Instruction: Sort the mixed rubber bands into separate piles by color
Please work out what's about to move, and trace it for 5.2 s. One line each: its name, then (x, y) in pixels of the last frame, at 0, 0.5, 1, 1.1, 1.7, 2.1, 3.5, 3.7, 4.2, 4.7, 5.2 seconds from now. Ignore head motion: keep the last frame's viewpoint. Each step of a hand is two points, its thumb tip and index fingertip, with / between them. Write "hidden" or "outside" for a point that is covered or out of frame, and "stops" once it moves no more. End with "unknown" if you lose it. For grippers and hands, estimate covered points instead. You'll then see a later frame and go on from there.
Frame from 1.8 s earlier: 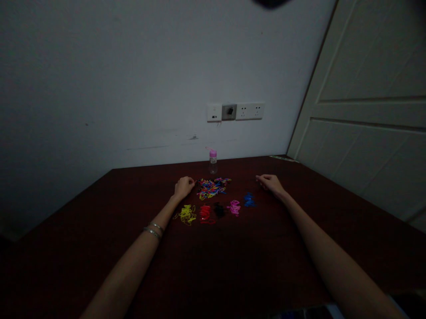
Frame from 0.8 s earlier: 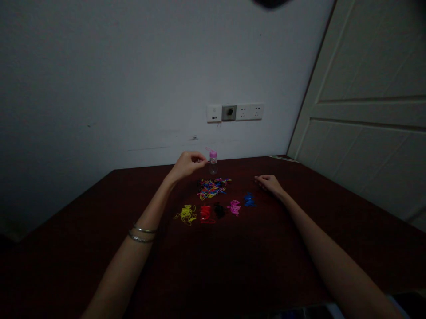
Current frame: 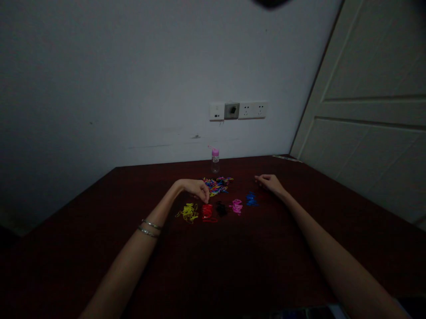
blue rubber band: hidden hidden hidden (227, 189) (227, 177) (231, 170) hidden hidden hidden hidden hidden
left hand: (206, 204)/(207, 202) (197, 180)/(196, 182) (190, 175)/(189, 180) (190, 175)/(190, 180) (189, 176)/(189, 181) (189, 176)/(189, 181) (191, 183)/(192, 183) (195, 184)/(194, 183) (200, 185)/(198, 183) stops
right hand: (255, 176)/(257, 183) (231, 190)/(231, 190) (229, 193)/(228, 194) (229, 193)/(228, 194) (231, 177)/(230, 178) (236, 171)/(235, 172) (259, 177)/(261, 183) stops

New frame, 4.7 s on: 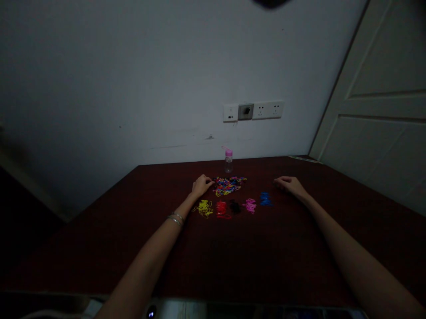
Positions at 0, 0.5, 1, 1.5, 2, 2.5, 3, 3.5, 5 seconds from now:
black rubber band: (215, 182) (212, 181) (212, 181) (224, 158) (231, 173) (237, 202) hidden hidden hidden
left hand: (213, 182)/(212, 182) (211, 181)/(211, 182) (209, 180)/(210, 181) (221, 158)/(222, 160) (229, 174)/(231, 175) (234, 201)/(235, 202) (219, 179)/(219, 182) (200, 175)/(201, 180) (200, 177)/(201, 182)
right hand: (275, 180)/(275, 184) (275, 181)/(275, 184) (275, 181)/(275, 185) (275, 181)/(275, 185) (275, 181)/(274, 185) (275, 181)/(274, 185) (275, 182)/(274, 185) (273, 180)/(272, 184) (248, 179)/(247, 179)

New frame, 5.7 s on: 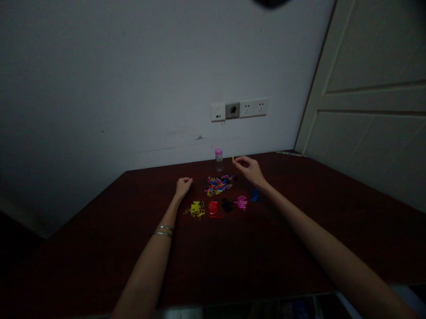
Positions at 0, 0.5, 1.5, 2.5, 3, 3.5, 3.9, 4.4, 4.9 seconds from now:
yellow rubber band: (233, 159) (226, 171) (203, 189) hidden hidden hidden hidden hidden hidden
left hand: (192, 179)/(194, 183) (213, 169)/(213, 168) (201, 186)/(202, 187) (197, 181)/(194, 186) (192, 180)/(191, 184) stops
right hand: (235, 163)/(234, 163) (228, 173)/(227, 174) (231, 178)/(231, 177) (232, 186)/(230, 185) stops

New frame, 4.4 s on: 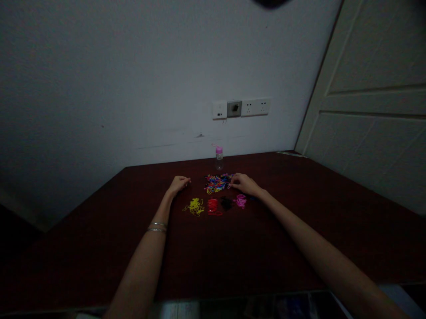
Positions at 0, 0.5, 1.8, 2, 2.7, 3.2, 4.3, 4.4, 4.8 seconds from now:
pink rubber band: (229, 186) (229, 184) (235, 185) (236, 191) (232, 195) (232, 195) hidden hidden hidden
left hand: (191, 178)/(190, 183) (191, 178)/(190, 183) (191, 179)/(190, 183) (191, 179)/(190, 184) (191, 178)/(190, 184) (191, 179)/(190, 184) (196, 182)/(193, 186) (197, 184)/(196, 186) (203, 191)/(204, 190)
right hand: (230, 185)/(231, 186) (231, 183)/(232, 183) (238, 186)/(237, 185) (239, 193)/(239, 193) (241, 185)/(241, 186) (235, 190)/(232, 191) (252, 169)/(252, 175) (255, 168)/(255, 174) (258, 169)/(257, 175)

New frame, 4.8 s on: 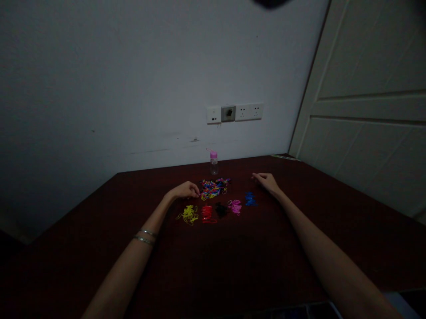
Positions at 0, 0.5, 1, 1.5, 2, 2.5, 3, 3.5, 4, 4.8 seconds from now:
pink rubber band: hidden (201, 194) (197, 180) (206, 183) (232, 202) hidden hidden hidden hidden hidden
pink rubber band: hidden hidden hidden hidden hidden hidden hidden hidden (225, 190) (233, 170)
left hand: (198, 198)/(199, 197) (197, 194)/(199, 196) (192, 183)/(194, 184) (203, 184)/(204, 186) (227, 202)/(230, 202) (225, 192)/(225, 194) (192, 177)/(191, 183) (188, 180)/(188, 184) (189, 181)/(187, 187) (190, 183)/(188, 187)
right hand: (253, 174)/(252, 179) (252, 175)/(252, 181) (252, 176)/(251, 181) (252, 176)/(251, 181) (251, 176)/(251, 182) (251, 177)/(251, 182) (239, 183)/(238, 184) (228, 192)/(225, 191) (227, 191)/(228, 191) (236, 171)/(236, 172)

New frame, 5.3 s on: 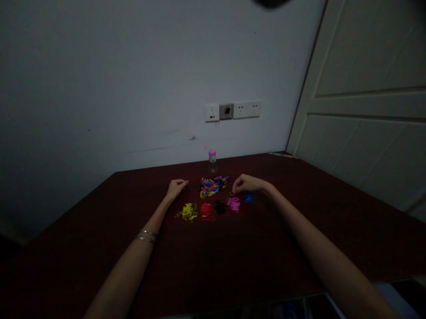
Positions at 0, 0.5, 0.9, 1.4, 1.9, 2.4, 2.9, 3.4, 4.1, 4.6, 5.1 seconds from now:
pink rubber band: hidden hidden hidden hidden hidden hidden hidden hidden hidden (201, 180) (209, 174)
left hand: (189, 182)/(188, 185) (193, 186)/(192, 189) (201, 199)/(198, 200) (196, 196)/(198, 198) (198, 195)/(199, 197) (202, 194)/(202, 194) (199, 192)/(201, 193) (198, 187)/(200, 188) (200, 183)/(202, 184) (198, 184)/(199, 185) (206, 176)/(207, 177)
right hand: (235, 193)/(234, 193) (236, 183)/(236, 186) (247, 176)/(248, 180) (249, 177)/(249, 181) (249, 177)/(249, 181) (249, 178)/(249, 180) (249, 178)/(249, 181) (249, 178)/(249, 181) (233, 178)/(231, 178) (233, 181)/(230, 180) (241, 176)/(238, 175)

